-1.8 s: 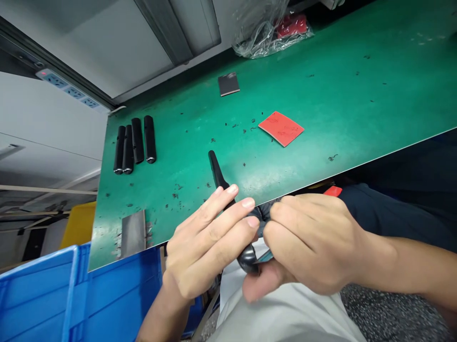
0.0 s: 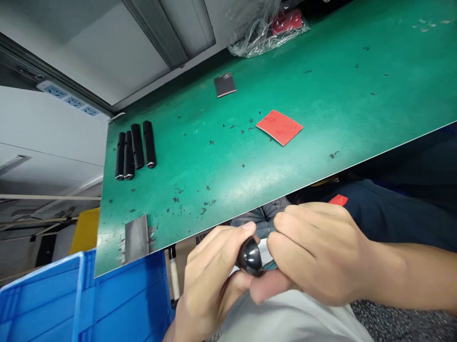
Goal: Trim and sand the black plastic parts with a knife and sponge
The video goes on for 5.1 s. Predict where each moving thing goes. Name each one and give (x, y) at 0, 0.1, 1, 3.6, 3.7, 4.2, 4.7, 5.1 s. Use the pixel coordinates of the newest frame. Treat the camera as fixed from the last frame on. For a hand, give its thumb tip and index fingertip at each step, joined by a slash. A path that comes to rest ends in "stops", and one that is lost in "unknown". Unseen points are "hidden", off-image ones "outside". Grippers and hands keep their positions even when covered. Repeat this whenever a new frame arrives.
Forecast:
long black plastic part: hidden hidden (243, 255) hidden (241, 253) (241, 246) (239, 242) (240, 242)
red-handled knife: (337, 201) (334, 200) (312, 188) (311, 210) (311, 212) (311, 219) (307, 228) (305, 230)
right hand: (251, 273)/(285, 261) (252, 267)/(280, 261) (234, 281)/(270, 233) (233, 284)/(270, 257) (234, 285)/(271, 259) (237, 290)/(271, 264) (236, 306)/(271, 270) (237, 320)/(273, 280)

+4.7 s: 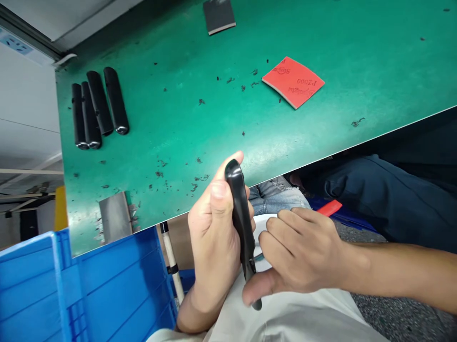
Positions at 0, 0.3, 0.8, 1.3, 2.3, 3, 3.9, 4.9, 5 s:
long black plastic part: (243, 230) (244, 230) (235, 217) (219, 203) (186, 219) (200, 229) (214, 237) (221, 247) (220, 247)
red-handled knife: (328, 209) (322, 211) (310, 224) (310, 226) (303, 270) (335, 196) (342, 196) (277, 273) (325, 207)
left hand: (218, 172)/(241, 155) (217, 171)/(242, 156) (202, 151)/(231, 143) (175, 145)/(206, 137) unknown
right hand: (238, 304)/(277, 255) (239, 316)/(279, 265) (241, 332)/(277, 277) (240, 271)/(272, 264) (257, 266)/(249, 252) (293, 268)/(276, 241) (251, 284)/(286, 249) (261, 306)/(287, 262) (257, 303)/(291, 265)

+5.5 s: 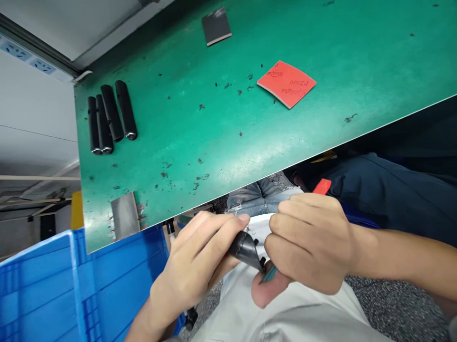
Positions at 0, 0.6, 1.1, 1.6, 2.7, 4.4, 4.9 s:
long black plastic part: (239, 247) (236, 257) (235, 257) (240, 251) (239, 254) hidden hidden
red-handled knife: (321, 188) (271, 246) (322, 190) (319, 180) (328, 173) (314, 199) (305, 210)
left hand: (240, 256)/(245, 219) (249, 291)/(250, 223) (249, 293)/(254, 224) (235, 261)/(252, 214) (237, 229)/(253, 201) unknown
right hand: (245, 280)/(283, 251) (251, 291)/(290, 242) (248, 274)/(282, 244) (249, 259)/(280, 233) (244, 234)/(287, 220) (235, 265)/(268, 238) (235, 284)/(267, 254)

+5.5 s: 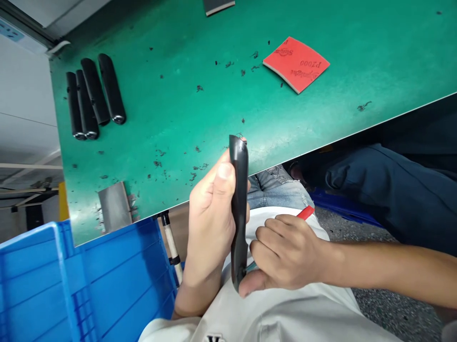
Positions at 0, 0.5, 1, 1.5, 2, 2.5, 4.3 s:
long black plastic part: (239, 211) (222, 191) (198, 185) (200, 187) (205, 191) (199, 226) (215, 299)
red-handled knife: (304, 214) (299, 217) (293, 209) hidden hidden hidden hidden
left hand: (227, 157)/(247, 142) (197, 134)/(221, 127) (157, 136)/(179, 132) (164, 164)/(163, 157) (162, 168)/(176, 164) (215, 234)/(216, 224) (218, 291)/(219, 199)
right hand: (235, 296)/(268, 257) (232, 271)/(264, 255) (229, 248)/(260, 244) (272, 196)/(255, 227) (270, 213)/(259, 239) unknown

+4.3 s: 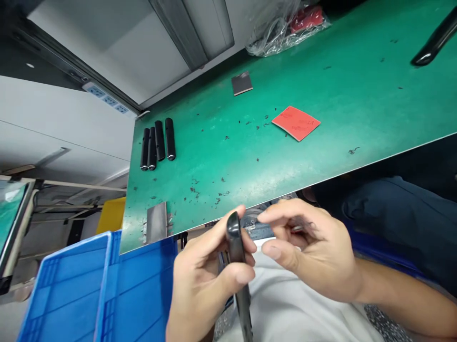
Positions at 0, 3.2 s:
long black plastic part: (239, 271) (206, 236)
red-handled knife: (298, 228) (264, 114)
red sanding sponge: (296, 123) (335, 160)
left hand: (242, 262)/(241, 213) (192, 202)/(197, 187)
right hand: (262, 243)/(261, 221) (360, 157)/(299, 146)

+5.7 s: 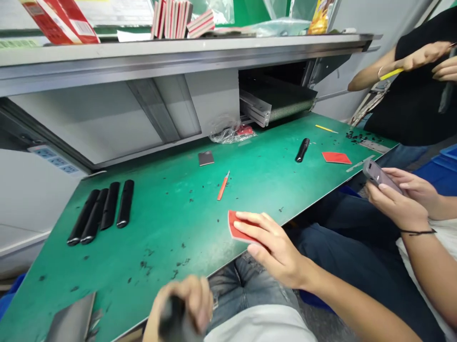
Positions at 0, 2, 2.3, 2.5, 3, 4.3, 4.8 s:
long black plastic part: hidden (187, 271) (190, 276) (192, 279) (153, 205) (142, 203) (142, 203)
red sanding sponge: (244, 227) (232, 235) (207, 263) (222, 248) (264, 186) (264, 186) (261, 178)
long black plastic part: (303, 150) (303, 150) (303, 150) (303, 150) (303, 142) (194, 265) (162, 261)
right hand: (247, 240)/(233, 221) (236, 265)/(218, 232) (218, 262)/(193, 237) (229, 237)/(208, 215) (281, 153)/(287, 150) (214, 338)/(204, 276) (260, 182)/(258, 174)

